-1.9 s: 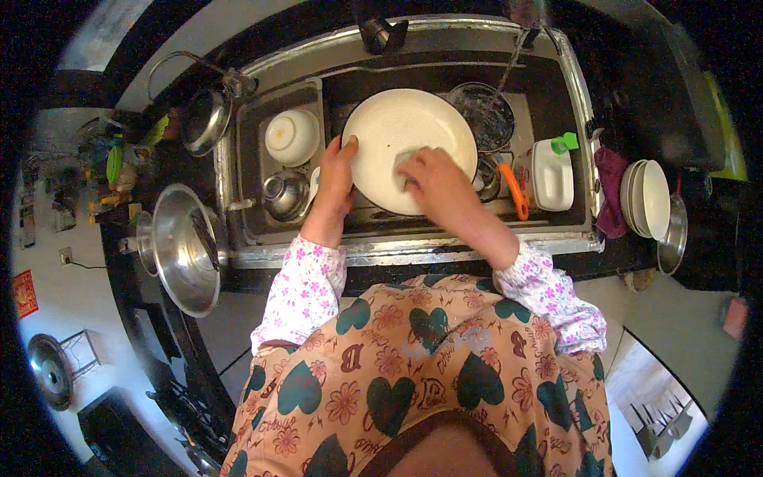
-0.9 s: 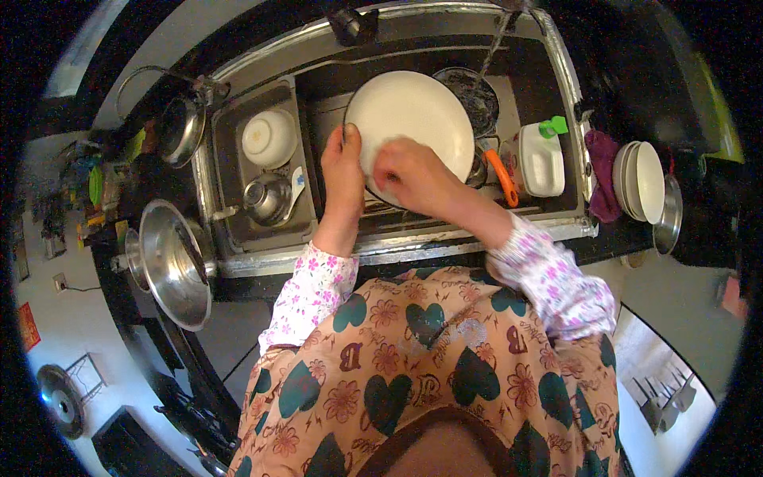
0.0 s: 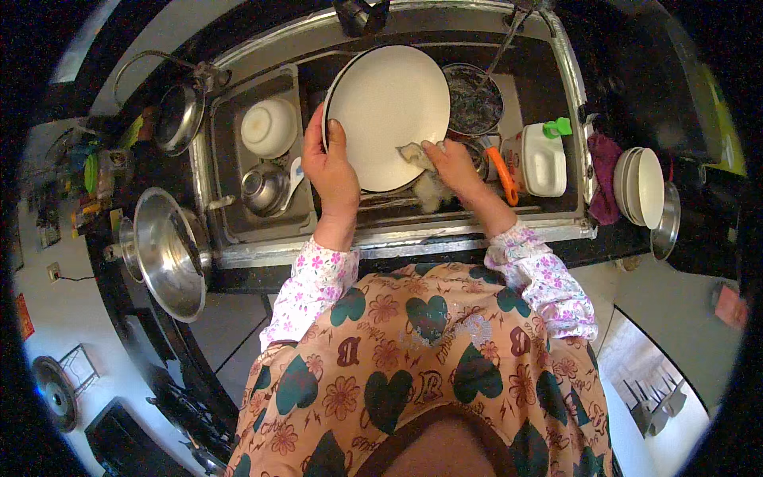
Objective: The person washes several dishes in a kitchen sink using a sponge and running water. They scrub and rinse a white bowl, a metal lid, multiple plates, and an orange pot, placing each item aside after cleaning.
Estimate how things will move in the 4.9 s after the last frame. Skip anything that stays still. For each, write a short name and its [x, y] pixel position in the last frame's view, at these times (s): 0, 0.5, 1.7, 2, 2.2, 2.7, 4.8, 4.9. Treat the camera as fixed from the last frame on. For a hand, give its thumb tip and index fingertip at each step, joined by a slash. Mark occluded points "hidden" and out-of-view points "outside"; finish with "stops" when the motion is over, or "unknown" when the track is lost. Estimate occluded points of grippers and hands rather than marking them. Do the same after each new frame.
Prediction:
white plate with black rim: [387, 118] [403, 147] [406, 110] [384, 109] [397, 124] [388, 114] [424, 143] [420, 140]
gray-green sponge cloth: [423, 171] [397, 82] [426, 170] [428, 137] [407, 120] [418, 144] [457, 208] [459, 202]
left hand: [334, 122]/[325, 105] [355, 130]/[350, 113] [360, 111]/[343, 100] [336, 114]/[325, 105] [334, 125]/[340, 119] [325, 115]/[332, 103] [380, 143]/[377, 139] [376, 143]/[371, 140]
right hand: [425, 142]/[428, 141] [393, 92]/[394, 71] [429, 139]/[421, 148] [411, 145]/[418, 147] [420, 150]/[417, 129] [426, 162]/[418, 152] [485, 141]/[446, 142] [486, 142]/[449, 143]

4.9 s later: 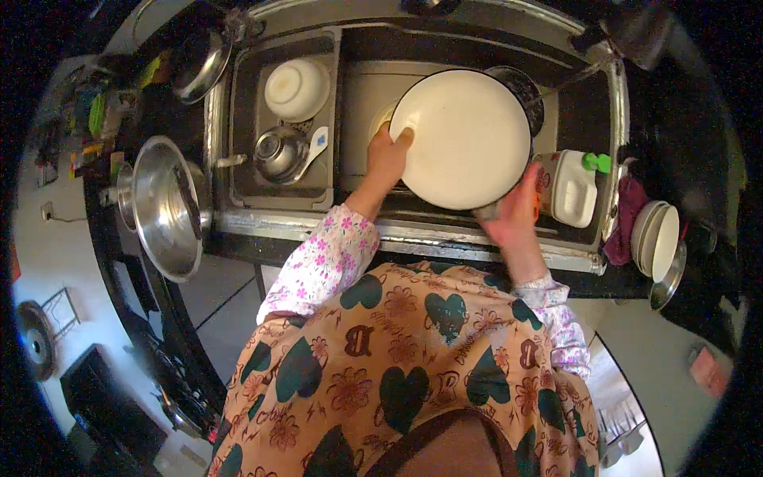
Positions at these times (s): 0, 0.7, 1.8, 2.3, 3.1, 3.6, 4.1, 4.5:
white plate with black rim: [460, 140] [508, 165] [505, 172] [512, 122] [519, 112] stops
cream deep plate: [381, 126] [421, 145] [393, 117] [396, 106] [443, 138] [431, 144] [435, 133] [428, 101]
gray-green sponge cloth: [486, 212] hidden hidden [517, 171] [406, 143] [424, 96] [441, 78] [464, 139]
left hand: [412, 131]/[406, 126] [387, 147]/[383, 142] [352, 114]/[340, 105] [345, 109]/[344, 101] [389, 110]/[403, 112] [387, 110]/[396, 111] [381, 102]/[390, 101] [390, 120]/[367, 89]
right hand: [528, 160]/[489, 150] [546, 171]/[551, 166] [543, 187]/[541, 181] [526, 147]/[520, 147] [423, 146]/[410, 137] [428, 109]/[423, 99] [450, 87]/[454, 69] [459, 120]/[462, 120]

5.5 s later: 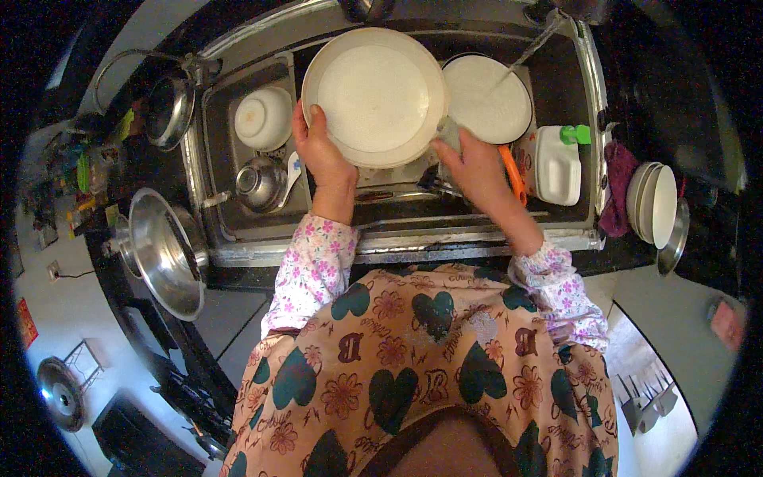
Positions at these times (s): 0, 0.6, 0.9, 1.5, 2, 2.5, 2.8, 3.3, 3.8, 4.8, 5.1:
cream deep plate: [374, 98] [383, 122] [386, 124] [386, 119] [468, 85] [449, 88] [459, 116] [425, 93] [460, 111] [473, 111] [465, 100]
gray-green sponge cloth: [447, 135] [416, 112] [417, 115] [442, 137] [518, 59] [492, 128] [512, 85] [469, 137] [505, 93] [444, 51] [458, 43]
left hand: [314, 106]/[310, 96] [331, 122]/[336, 110] [332, 121]/[338, 107] [332, 117]/[326, 102] [431, 66]/[430, 56] [402, 93]/[410, 87] [419, 93]/[420, 85] [376, 103]/[383, 96] [403, 87]/[420, 88] [469, 146]/[458, 105] [457, 131]/[444, 95]
right hand: [430, 148]/[441, 142] [416, 131]/[412, 120] [418, 121]/[417, 109] [436, 127]/[442, 122] [508, 45]/[514, 30] [492, 113]/[493, 115] [502, 90]/[507, 72] [462, 120]/[460, 118] [519, 127]/[508, 106] [455, 40]/[454, 40] [451, 74]/[449, 39]

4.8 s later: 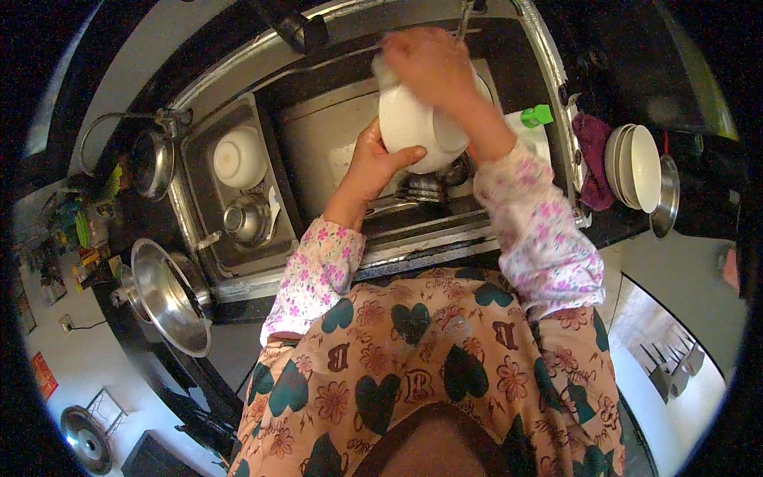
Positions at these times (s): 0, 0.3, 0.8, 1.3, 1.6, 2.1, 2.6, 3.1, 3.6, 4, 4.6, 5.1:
white plate with black rim: [479, 95] [479, 95] [479, 95] [479, 95] [479, 95] [479, 95] [479, 95] [479, 95] [479, 95] [479, 95] [438, 101] [450, 105]
cream deep plate: [423, 117] [413, 108] [418, 120] [410, 113] [399, 111] [401, 131] [429, 72] [419, 119] [331, 148] [358, 163] stops
gray-green sponge cloth: [386, 64] [395, 55] [402, 82] [421, 101] [445, 74] [435, 83] [431, 96] [432, 73] [433, 154] [433, 155] [462, 97] [416, 75]
left hand: [425, 152]/[410, 114] [410, 140]/[395, 107] [384, 126]/[387, 109] [367, 126]/[383, 113] [354, 127]/[367, 112] [353, 155]/[354, 132] [396, 58]/[424, 66] [364, 108]/[369, 103] [301, 146]/[295, 133] [324, 158]/[323, 155] [416, 90]/[400, 70] [408, 86]/[410, 98]
right hand: [393, 52]/[395, 51] [394, 86]/[386, 53] [400, 107]/[390, 75] [401, 142]/[389, 110] [437, 114]/[436, 80] [430, 69]/[427, 78] [423, 98]/[447, 91] [431, 56]/[444, 51] [440, 151]/[438, 147] [445, 148]/[445, 144] [459, 109]/[458, 99] [412, 80]/[419, 50]

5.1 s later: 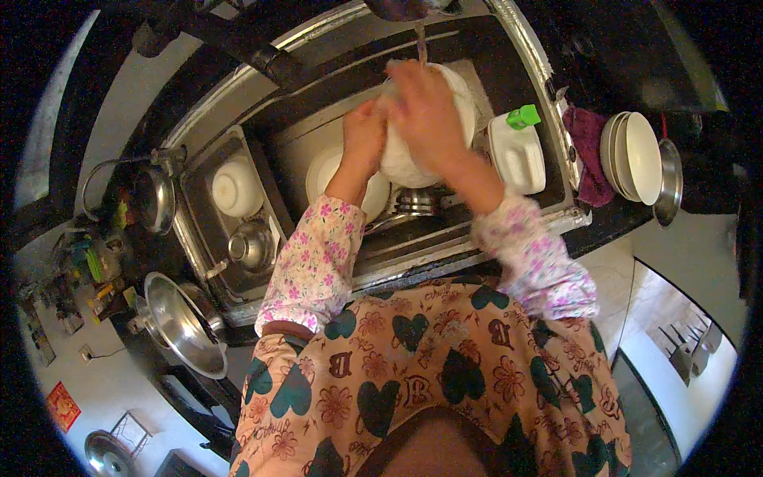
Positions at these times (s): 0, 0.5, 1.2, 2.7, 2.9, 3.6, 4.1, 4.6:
white plate with black rim: [427, 124] [404, 122] [419, 122] [397, 116] [397, 116] [419, 94] [418, 133] [407, 126]
gray-green sponge cloth: [393, 93] [382, 134] hidden [410, 71] [427, 70] [440, 133] [474, 120] [455, 140]
left hand: [389, 103]/[393, 115] [335, 98]/[359, 102] [352, 86]/[373, 86] [358, 116]/[362, 107] [354, 116]/[358, 110] [372, 96]/[383, 87] [349, 83]/[369, 88] [377, 127]/[362, 124]
right hand: [389, 98]/[393, 66] [381, 171]/[375, 135] [406, 79]/[402, 59] [400, 101]/[397, 65] [426, 74]/[423, 49] [436, 126]/[449, 108] [461, 82]/[447, 81] [450, 121]/[448, 111]

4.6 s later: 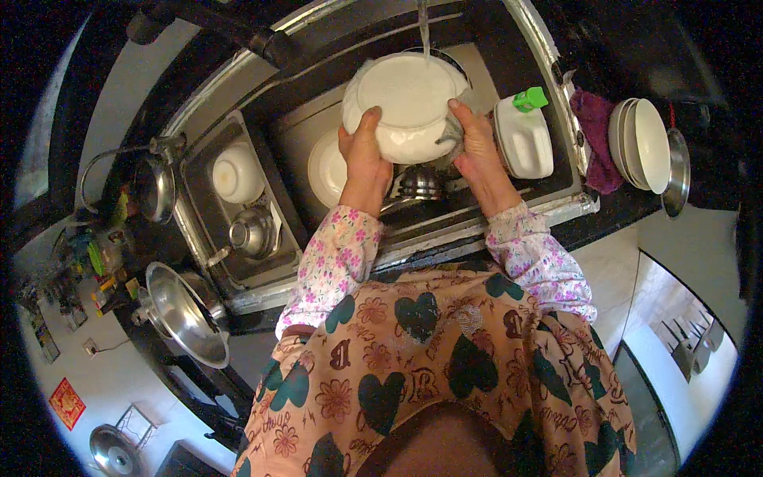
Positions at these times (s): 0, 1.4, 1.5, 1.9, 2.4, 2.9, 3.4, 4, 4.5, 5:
white plate with black rim: [408, 107] [418, 100] [418, 101] [409, 96] [417, 120] [415, 125] [313, 174] [343, 174] [345, 168] [345, 168]
gray-green sponge cloth: [458, 122] [411, 84] [400, 76] [428, 96] [463, 126] [366, 129] [446, 95] [443, 120] [441, 139] [403, 146]
orange pot with handle: hidden hidden hidden hidden [424, 60] [424, 60] [424, 60] [419, 86] [412, 83] [425, 86]
left hand: [377, 110]/[362, 108] [403, 136]/[388, 106] [404, 138]/[389, 106] [387, 147]/[366, 104] [370, 127]/[382, 115] [351, 120]/[369, 114] [282, 167]/[279, 159] [308, 174]/[299, 171] [332, 165]/[310, 156] [384, 128]/[416, 144]
right hand: [452, 103]/[450, 93] [388, 120]/[377, 84] [383, 115]/[370, 81] [455, 26]/[449, 45] [441, 120]/[461, 119] [383, 128]/[371, 113] [456, 106]/[450, 95] [465, 135]/[469, 127] [433, 136]/[443, 133] [410, 139]/[414, 138]

